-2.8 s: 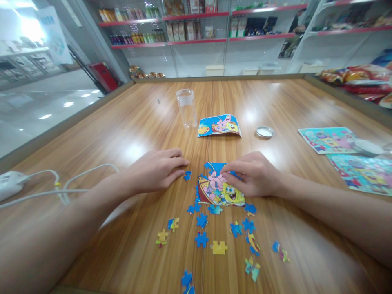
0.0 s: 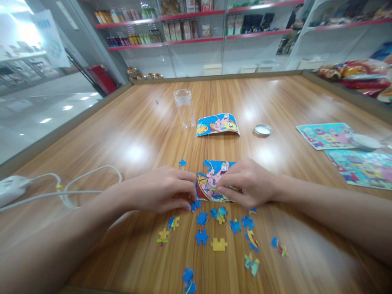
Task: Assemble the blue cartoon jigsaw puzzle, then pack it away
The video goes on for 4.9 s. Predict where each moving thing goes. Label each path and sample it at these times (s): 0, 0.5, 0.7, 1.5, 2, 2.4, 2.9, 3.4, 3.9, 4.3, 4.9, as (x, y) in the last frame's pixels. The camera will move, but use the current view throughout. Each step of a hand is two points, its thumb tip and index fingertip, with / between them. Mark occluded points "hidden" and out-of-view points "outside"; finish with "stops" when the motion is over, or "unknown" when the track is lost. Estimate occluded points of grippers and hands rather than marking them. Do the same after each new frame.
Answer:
small blue puzzle piece: (183, 163) (183, 163) (183, 163) (183, 163) (183, 163) (183, 163) (183, 163) (183, 163) (186, 167) stops
blue puzzle piece: (195, 206) (194, 205) (190, 189) (199, 174) (201, 173) (203, 171) stops
left hand: (191, 207)/(192, 205) (192, 212)/(202, 207) (200, 199)/(197, 197) (192, 181)/(201, 184) (200, 179)/(202, 176) (199, 176)/(204, 177) (188, 175)/(210, 161) (179, 158)/(188, 153) (188, 163)/(180, 167) (185, 170)/(189, 168) (189, 171)/(191, 168)
right hand: (221, 191)/(227, 193) (222, 194)/(221, 195) (222, 194)/(220, 194) (222, 194)/(220, 194) (222, 193)/(218, 194) (222, 194)/(218, 195) (223, 194)/(219, 194) (225, 191)/(224, 193) (225, 184)/(225, 185) (224, 185)/(225, 186) (226, 176)/(225, 178)

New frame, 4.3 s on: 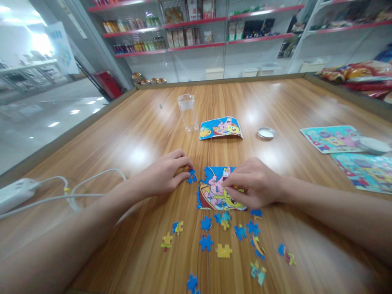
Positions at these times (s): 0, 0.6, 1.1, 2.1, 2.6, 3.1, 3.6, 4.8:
left hand: (189, 173)/(192, 171) (192, 175)/(194, 172) (192, 177)/(199, 176) (198, 195)/(218, 189) (200, 199)/(220, 191) (202, 199)/(218, 193) (203, 200)/(218, 194) (204, 200)/(215, 196)
right hand: (228, 189)/(229, 190) (230, 180)/(228, 181) (249, 154)/(252, 156) (251, 179)/(256, 169) (251, 176)/(258, 175) (255, 219)/(251, 225) (227, 197)/(225, 197) (219, 237)/(211, 222)

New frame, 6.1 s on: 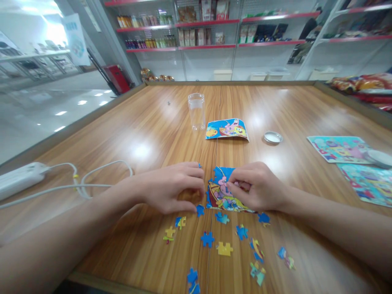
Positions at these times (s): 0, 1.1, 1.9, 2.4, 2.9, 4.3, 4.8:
blue puzzle piece: (200, 210) (210, 168) (209, 169) (207, 170) (208, 168) (204, 170) (203, 172)
left hand: (197, 210)/(199, 204) (209, 172)/(211, 166) (208, 171)/(210, 167) (207, 171)/(204, 167) (208, 168)/(205, 168) (194, 160)/(202, 155) (201, 171)/(207, 159)

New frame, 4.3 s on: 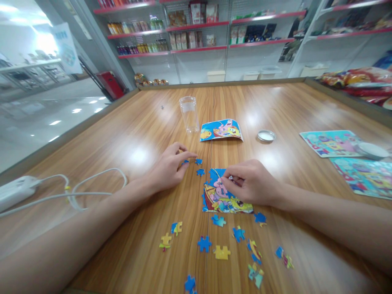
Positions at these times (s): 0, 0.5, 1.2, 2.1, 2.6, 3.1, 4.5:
blue puzzle piece: (186, 162) (187, 164) (188, 168) (207, 173) (207, 172) (208, 172) (210, 173)
blue puzzle piece: (200, 172) (199, 175) (187, 181) stops
left hand: (189, 163)/(197, 157) (197, 173)/(202, 161) (189, 170)/(193, 170) (205, 167)/(206, 165) (207, 175)/(207, 169) (198, 168)/(210, 167) (188, 170)/(209, 161)
right hand: (225, 180)/(231, 186) (225, 181)/(232, 187) (225, 180)/(231, 186) (223, 180)/(232, 186) (222, 180)/(225, 182) (221, 181)/(223, 182) (220, 182)/(222, 181)

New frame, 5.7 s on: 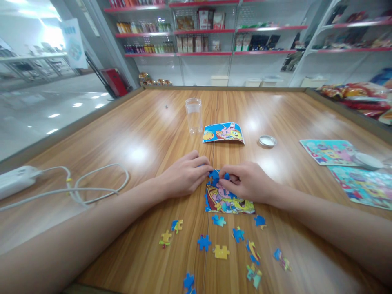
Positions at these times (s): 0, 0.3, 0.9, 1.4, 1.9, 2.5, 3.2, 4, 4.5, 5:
blue star-shaped puzzle piece: (204, 243) (204, 243) (204, 243) (204, 243) (202, 237) (187, 230) stops
blue and teal puzzle piece: (219, 220) (219, 220) (219, 220) (219, 220) (219, 220) (197, 210) (197, 192) (198, 179) (200, 174) (203, 173)
left hand: (209, 175)/(214, 172) (203, 168)/(210, 165) (201, 169)/(204, 167) (202, 180)/(198, 177) (207, 242)/(200, 223) (193, 214)/(187, 221) (197, 194)/(192, 190) (196, 181)/(196, 179) (197, 173)/(200, 172) (201, 175)/(200, 173)

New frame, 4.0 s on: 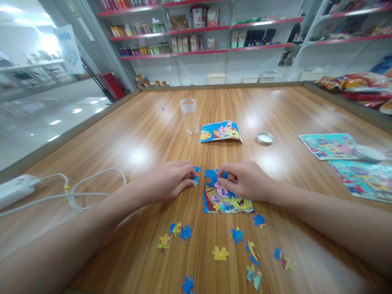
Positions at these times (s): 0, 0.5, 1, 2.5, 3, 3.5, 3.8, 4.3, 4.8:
blue puzzle piece: (187, 180) (187, 180) (187, 180) (187, 180) (187, 180) (187, 180) (189, 176) (201, 172) (203, 174)
blue and teal puzzle piece: (196, 180) (198, 174) (201, 173) (200, 173) (199, 172) (183, 166) hidden hidden hidden
left hand: (194, 182)/(194, 180) (195, 174)/(199, 173) (199, 175)/(198, 173) (192, 168)/(205, 170) (202, 175)/(203, 172) (184, 163)/(184, 164) (190, 177)/(192, 175) (203, 174)/(203, 171) (192, 159)/(200, 154)

